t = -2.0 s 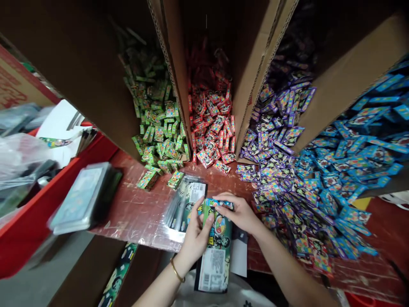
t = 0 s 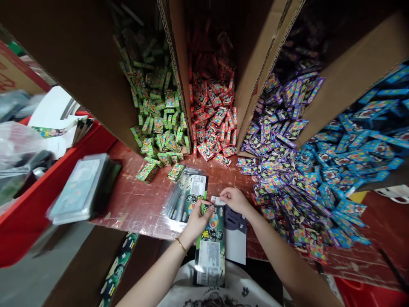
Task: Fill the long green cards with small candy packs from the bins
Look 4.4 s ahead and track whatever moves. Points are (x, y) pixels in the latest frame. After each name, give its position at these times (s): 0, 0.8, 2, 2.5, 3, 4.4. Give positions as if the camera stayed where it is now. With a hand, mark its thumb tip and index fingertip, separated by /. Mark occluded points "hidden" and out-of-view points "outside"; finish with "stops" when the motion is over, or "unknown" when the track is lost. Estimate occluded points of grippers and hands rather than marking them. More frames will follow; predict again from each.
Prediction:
long green printed card: (210, 245) (210, 245) (202, 202) (228, 250) (226, 241) (225, 253)
left hand: (213, 207)/(210, 207) (214, 206)/(209, 206) (186, 182)/(176, 179) (239, 231)/(232, 201) (226, 219)/(207, 190) (221, 207)/(221, 210)
right hand: (221, 199)/(220, 198) (220, 192)/(221, 178) (225, 213)/(223, 192) (240, 197)/(232, 184) (242, 212)/(252, 199) (236, 208)/(239, 196)

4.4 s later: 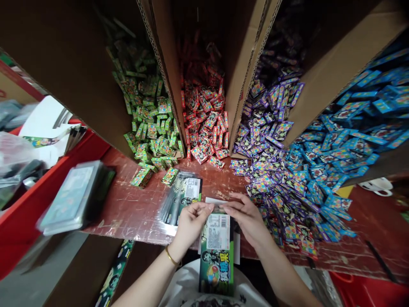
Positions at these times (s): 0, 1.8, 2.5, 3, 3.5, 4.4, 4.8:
long green printed card: (216, 252) (335, 191) hidden hidden hidden hidden hidden
long green printed card: (189, 195) (189, 195) (189, 195) (189, 195) (192, 203) (201, 269) (218, 246)
right hand: (227, 208)/(230, 196) (355, 222)/(351, 206) outside (218, 203)/(216, 202) (183, 189)/(191, 183) (214, 234)/(214, 231) (242, 211)/(242, 220)

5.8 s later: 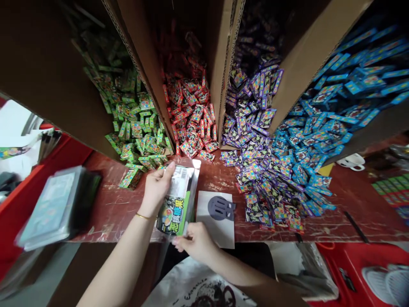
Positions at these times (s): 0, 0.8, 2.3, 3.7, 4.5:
long green printed card: (177, 200) (169, 192) (169, 192) (169, 192) (164, 223)
white sticker sheet: (215, 221) (212, 213) (214, 213) (197, 214) (197, 214)
dark gray round plastic stand: (220, 208) (221, 183) (222, 186) (218, 220) (219, 222)
left hand: (174, 166)/(170, 181) (195, 204)/(200, 203) (208, 200)/(198, 211) (182, 202)/(174, 185) (165, 201)/(170, 200)

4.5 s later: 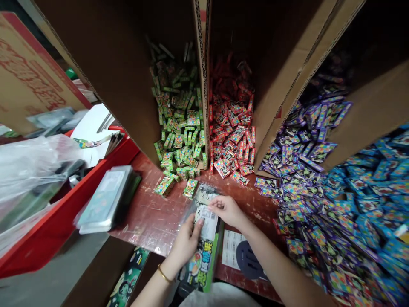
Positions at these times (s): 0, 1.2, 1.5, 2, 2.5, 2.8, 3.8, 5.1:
long green printed card: (202, 246) (208, 231) (195, 250) (158, 229) (204, 215) (228, 217) (243, 223) (238, 224)
small green candy pack: (190, 188) (190, 188) (190, 188) (190, 185) (249, 199) (297, 212) (272, 217) hidden
left hand: (203, 219)/(205, 218) (188, 219)/(191, 212) (184, 244)/(177, 233) (146, 233)/(144, 229) (193, 217)/(190, 213) (216, 218)/(212, 214) (226, 221)/(221, 218) (220, 218)/(216, 217)
right hand: (210, 205)/(210, 205) (217, 241)/(213, 230) (205, 254)/(206, 244) (186, 196)/(190, 178) (253, 199)/(259, 190) (286, 206)/(288, 205) (274, 218)/(278, 203) (272, 225)/(273, 219)

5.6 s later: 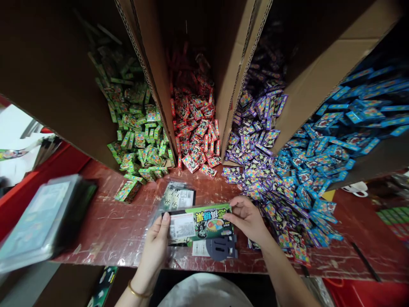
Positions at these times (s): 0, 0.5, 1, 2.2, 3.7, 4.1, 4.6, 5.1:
long green printed card: (200, 223) (189, 216) (172, 228) (196, 240) (204, 232) (195, 230) (207, 242) (215, 244)
small red candy pack: (208, 171) (208, 171) (207, 170) (218, 192) hidden hidden hidden hidden
small purple candy pack: (231, 171) (231, 171) (231, 171) (231, 171) (231, 171) (230, 173) (218, 189) (229, 196)
left hand: (171, 215)/(176, 216) (185, 223)/(174, 198) (171, 205)/(175, 213) (201, 215)/(206, 219) (207, 203)/(210, 207) (195, 198)/(198, 202) (208, 208)/(211, 211) (219, 213)/(222, 215)
right hand: (227, 216)/(233, 208) (205, 215)/(210, 218) (206, 176)/(211, 171) (223, 194)/(222, 186) (226, 182)/(226, 186) (226, 172)/(229, 170) (223, 191)/(220, 185) (226, 197)/(223, 188)

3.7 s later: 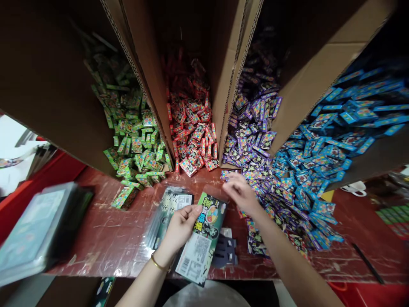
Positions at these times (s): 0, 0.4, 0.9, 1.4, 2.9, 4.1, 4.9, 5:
long green printed card: (201, 239) (192, 236) (205, 249) (213, 250) (217, 241) (204, 270) (206, 275) (207, 277)
small purple candy pack: (229, 176) (227, 176) (215, 194) (226, 201) hidden hidden hidden hidden
small blue candy pack: hidden hidden hidden hidden (298, 175) (207, 211) (209, 216) (209, 218)
left hand: (204, 209)/(208, 212) (192, 203)/(196, 207) (205, 213)/(209, 216) (217, 218)/(220, 220) (221, 220)/(217, 220) (199, 232)/(201, 233) (203, 234)/(204, 236) (204, 236)/(206, 239)
right hand: (224, 186)/(224, 189) (224, 175)/(227, 173) (221, 195)/(217, 189) (223, 201)/(221, 192) (305, 174)/(310, 167) (214, 207)/(209, 203) (206, 218)/(198, 214) (205, 216)/(202, 217)

